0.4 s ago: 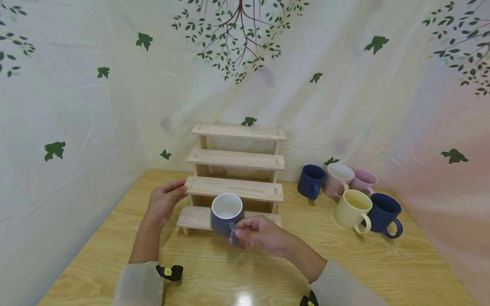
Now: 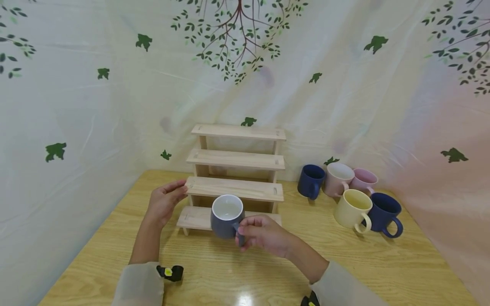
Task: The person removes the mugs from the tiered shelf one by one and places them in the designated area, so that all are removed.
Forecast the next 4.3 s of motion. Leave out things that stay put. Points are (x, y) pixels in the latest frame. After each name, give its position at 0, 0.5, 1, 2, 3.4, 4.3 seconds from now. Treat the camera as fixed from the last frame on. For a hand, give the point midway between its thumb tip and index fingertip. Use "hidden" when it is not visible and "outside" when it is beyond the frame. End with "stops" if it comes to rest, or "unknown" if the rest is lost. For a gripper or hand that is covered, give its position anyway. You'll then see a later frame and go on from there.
gray mug with white interior: (227, 217) (232, 217) (240, 218) (277, 195) (317, 198) (322, 211)
right hand: (239, 234) (250, 227) (262, 224) (303, 207) (332, 210) (334, 220)

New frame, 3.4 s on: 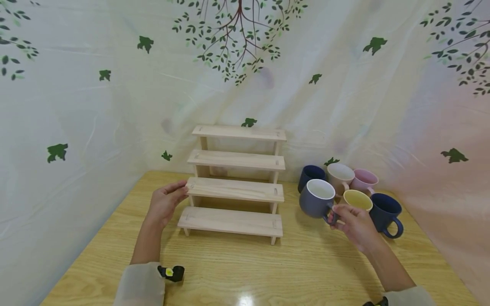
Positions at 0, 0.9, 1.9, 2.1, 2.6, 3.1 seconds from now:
gray mug with white interior: (317, 199) (322, 211) (319, 211) (318, 210) (323, 211) (324, 210)
right hand: (332, 210) (334, 221) (324, 227) (325, 227) (328, 227) (331, 228)

